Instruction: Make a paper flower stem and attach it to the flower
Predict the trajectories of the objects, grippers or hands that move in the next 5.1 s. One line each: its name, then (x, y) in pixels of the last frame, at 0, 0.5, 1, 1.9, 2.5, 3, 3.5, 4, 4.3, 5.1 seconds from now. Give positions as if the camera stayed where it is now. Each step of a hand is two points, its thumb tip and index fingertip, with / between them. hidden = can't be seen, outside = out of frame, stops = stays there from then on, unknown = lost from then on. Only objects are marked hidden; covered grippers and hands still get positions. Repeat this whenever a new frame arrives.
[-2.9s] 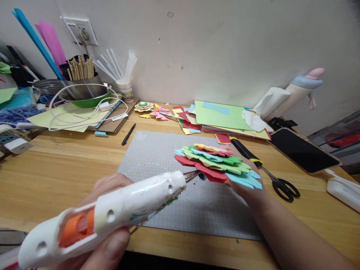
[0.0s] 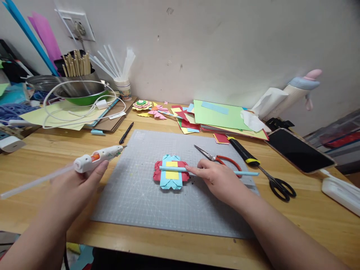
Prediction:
white hot glue gun: (99, 158) (81, 156) (64, 155) stops
right hand: (203, 171)/(182, 167) (202, 172)/(183, 168) (201, 172)/(182, 168) (200, 171)/(181, 167) (202, 171)/(181, 166) (195, 170)/(183, 158) (184, 175)/(175, 165) (184, 176)/(177, 166) (183, 175)/(174, 165) (182, 175)/(174, 168)

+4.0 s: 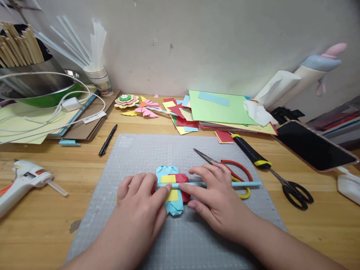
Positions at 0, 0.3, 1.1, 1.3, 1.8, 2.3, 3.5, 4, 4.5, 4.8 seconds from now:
layered paper flower with blue stem: (169, 189) (169, 189) (169, 189) (169, 189) (168, 190) (169, 189) (171, 188) (170, 190) (162, 165) (159, 142)
left hand: (161, 197)/(168, 190) (161, 198)/(168, 192) (149, 188)/(160, 187) (149, 188)/(157, 192) (150, 189)/(155, 195) (153, 192)/(161, 188) (156, 191)/(163, 193) (156, 190)/(161, 193) (144, 184)/(153, 169) (149, 179)/(155, 167)
right hand: (187, 199)/(176, 186) (185, 199)/(173, 184) (184, 198)/(172, 187) (183, 198)/(172, 187) (182, 198)/(172, 187) (183, 196)/(171, 186) (199, 183)/(186, 189) (204, 187)/(186, 182) (200, 181)/(189, 174) (191, 174)/(181, 159)

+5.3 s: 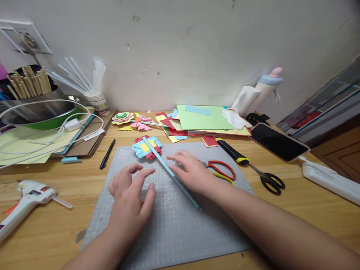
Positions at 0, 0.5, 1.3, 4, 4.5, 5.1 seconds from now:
layered paper flower with blue stem: (147, 148) (147, 148) (147, 148) (133, 137) stops
pale yellow paper sheet: hidden hidden (199, 124) hidden (208, 215) (185, 220)
left hand: (147, 182)/(152, 170) (147, 182)/(152, 171) (147, 183)/(153, 172) (157, 146)/(162, 147) (190, 255)/(190, 236) (134, 264)/(153, 243)
right hand: (169, 163)/(163, 155) (204, 132)/(199, 132) (209, 121)/(205, 120) unknown

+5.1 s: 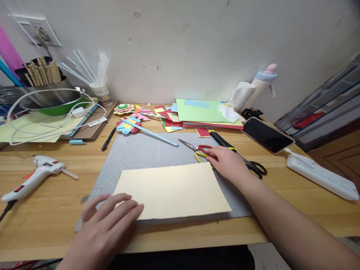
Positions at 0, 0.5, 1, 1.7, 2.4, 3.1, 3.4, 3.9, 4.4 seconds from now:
pale yellow paper sheet: (170, 192) (170, 182) (171, 184) (169, 187) (167, 186) (163, 184) stops
left hand: (125, 217)/(141, 206) (141, 206)/(148, 199) (153, 207)/(154, 207) (169, 206)/(169, 212) (175, 204)/(174, 210) (191, 198)/(183, 204) (191, 199)/(182, 203) (191, 197)/(182, 203) (190, 197)/(187, 199)
right hand: (207, 154)/(204, 153) (193, 204)/(187, 196) (192, 201)/(187, 204) (202, 208)/(199, 211) (204, 204)/(204, 210) (206, 197)/(213, 207) (214, 200)/(216, 206) (211, 196)/(217, 205) (210, 198)/(217, 204)

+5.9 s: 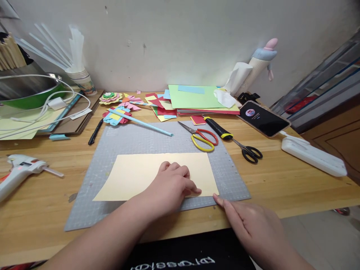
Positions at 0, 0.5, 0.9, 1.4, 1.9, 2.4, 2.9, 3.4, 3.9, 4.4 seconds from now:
left hand: (192, 189)/(198, 192) (190, 187)/(197, 191) (159, 196)/(155, 200) (159, 190)/(155, 199) (155, 190)/(152, 199) (160, 188)/(155, 200) (139, 198)/(134, 207) (136, 200)/(131, 210) (125, 202)/(118, 211) (127, 199)/(116, 209)
right hand: (222, 201)/(215, 206) (212, 214)/(197, 199) (196, 213)/(184, 194) (178, 213)/(171, 189) (175, 214)/(171, 189) (175, 213)/(168, 191) (175, 213)/(167, 191) (158, 230)/(146, 202) (151, 232)/(143, 199) (153, 228)/(143, 199)

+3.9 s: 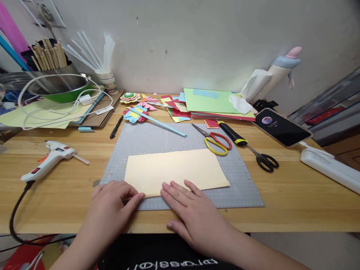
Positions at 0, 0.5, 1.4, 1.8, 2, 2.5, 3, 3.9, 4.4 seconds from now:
left hand: (141, 192)/(134, 200) (142, 190)/(132, 198) (135, 190)/(126, 200) (132, 191)/(119, 202) (131, 192)/(119, 200) (130, 190)/(116, 196) (130, 191)/(117, 192) (131, 191)/(116, 193) (130, 188)/(114, 192)
right hand: (165, 222)/(158, 192) (167, 219)/(158, 192) (160, 228)/(149, 201) (160, 228)/(149, 202) (160, 228)/(148, 204) (149, 226)/(145, 217) (126, 230)/(127, 220) (172, 206)/(162, 193) (198, 201)/(187, 192)

